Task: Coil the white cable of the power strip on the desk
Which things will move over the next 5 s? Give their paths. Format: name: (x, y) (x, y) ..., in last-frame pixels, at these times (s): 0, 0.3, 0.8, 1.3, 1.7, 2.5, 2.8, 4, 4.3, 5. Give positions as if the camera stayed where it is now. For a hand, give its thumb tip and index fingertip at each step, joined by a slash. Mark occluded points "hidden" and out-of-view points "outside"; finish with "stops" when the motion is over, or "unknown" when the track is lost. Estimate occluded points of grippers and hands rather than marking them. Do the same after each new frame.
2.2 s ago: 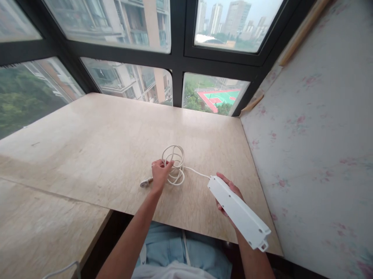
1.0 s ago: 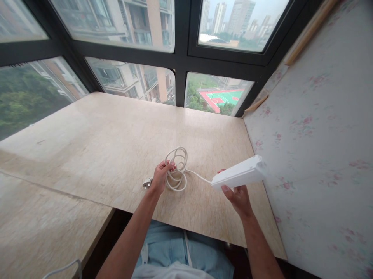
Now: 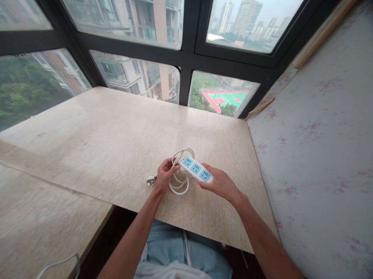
white power strip with cable: (196, 169) (195, 171) (196, 168) (194, 169) (194, 168) (193, 160) (175, 154) (134, 158) (129, 160) (116, 158)
left hand: (179, 166)/(176, 159) (182, 166)/(180, 158) (182, 169)/(190, 154) (180, 170)/(186, 156) (179, 179)/(187, 167) (188, 165)/(184, 165) (164, 158)/(162, 155) (130, 172)/(120, 164) (125, 173)/(115, 166) (116, 169)/(103, 167)
right hand: (202, 182)/(198, 168) (200, 182)/(199, 169) (195, 178)/(199, 164) (208, 158)/(211, 155) (221, 156)/(216, 157) (189, 177)/(193, 174) (210, 170)/(210, 167) (175, 154)/(179, 139) (162, 161)/(164, 142) (179, 168)/(179, 159)

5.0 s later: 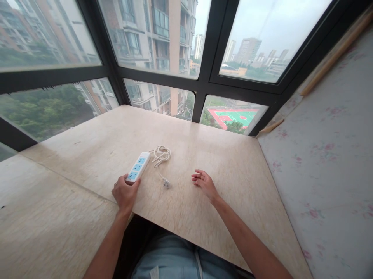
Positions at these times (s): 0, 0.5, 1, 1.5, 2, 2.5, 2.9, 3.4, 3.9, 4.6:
left hand: (138, 178)/(127, 175) (139, 172)/(130, 166) (194, 195)/(197, 187) (202, 194)/(204, 191) (201, 194)/(204, 192) (200, 195)/(204, 194) (199, 193)/(203, 191) (200, 196)/(204, 195) stops
right hand: (197, 181)/(195, 172) (222, 185)/(219, 179) (244, 193)/(241, 187) (243, 192)/(237, 188) stops

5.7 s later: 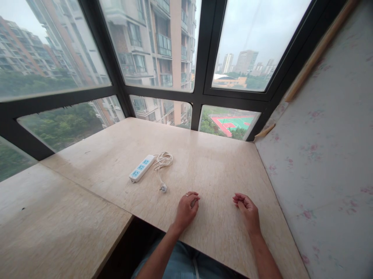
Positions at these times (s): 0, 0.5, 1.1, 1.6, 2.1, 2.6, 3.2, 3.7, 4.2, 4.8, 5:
white power strip with cable: (143, 167) (143, 167) (143, 167) (143, 167) (143, 167) (143, 167) (143, 167) (143, 167) (144, 169) (165, 178) (165, 177)
left hand: (196, 202)/(200, 200) (196, 201)/(199, 200) (196, 201)/(200, 200) (196, 201)/(200, 200) (196, 201)/(200, 200) (196, 202)/(200, 200) (183, 191)/(186, 188) (163, 170)/(154, 163) (185, 179)/(183, 181) (224, 200)/(225, 194) (217, 194)/(218, 186)

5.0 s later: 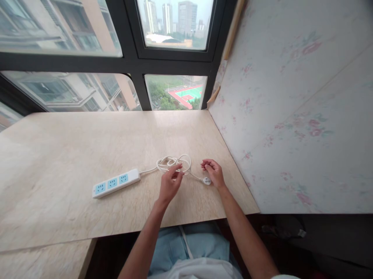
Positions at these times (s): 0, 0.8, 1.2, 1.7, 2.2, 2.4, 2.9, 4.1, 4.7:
left hand: (182, 173)/(182, 165) (175, 174)/(173, 164) (177, 176)/(174, 167) (162, 168)/(161, 163) (163, 167)/(161, 161) (163, 167)/(162, 162) (164, 174)/(164, 175) (182, 177)/(179, 177) (182, 177)/(180, 177)
right hand: (205, 165)/(203, 162) (208, 179)/(210, 170) (212, 174)/(219, 164) (211, 172)/(215, 166) (211, 177)/(214, 168) (209, 179)/(210, 171) (197, 179)/(201, 169) (182, 178)/(196, 167) (184, 178)/(199, 164)

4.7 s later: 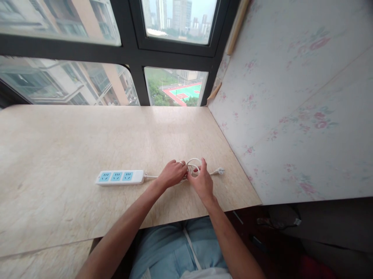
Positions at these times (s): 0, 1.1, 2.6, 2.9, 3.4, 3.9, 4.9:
right hand: (188, 173)/(202, 159) (191, 168)/(195, 161) (181, 171)/(185, 170) (180, 169)/(181, 168) (185, 169)/(186, 171) (191, 171)/(190, 168) (210, 151)/(213, 146)

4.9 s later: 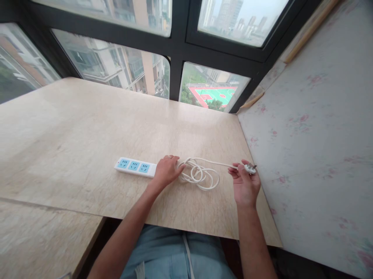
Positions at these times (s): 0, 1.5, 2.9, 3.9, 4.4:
left hand: (184, 164)/(180, 159) (178, 161)/(179, 157) (185, 169)/(191, 169) (190, 162)/(193, 159) (191, 161)/(194, 160)
right hand: (238, 167)/(240, 162) (217, 166)/(212, 159) (201, 168)/(201, 159) (203, 168)/(201, 160) (204, 166)/(201, 162)

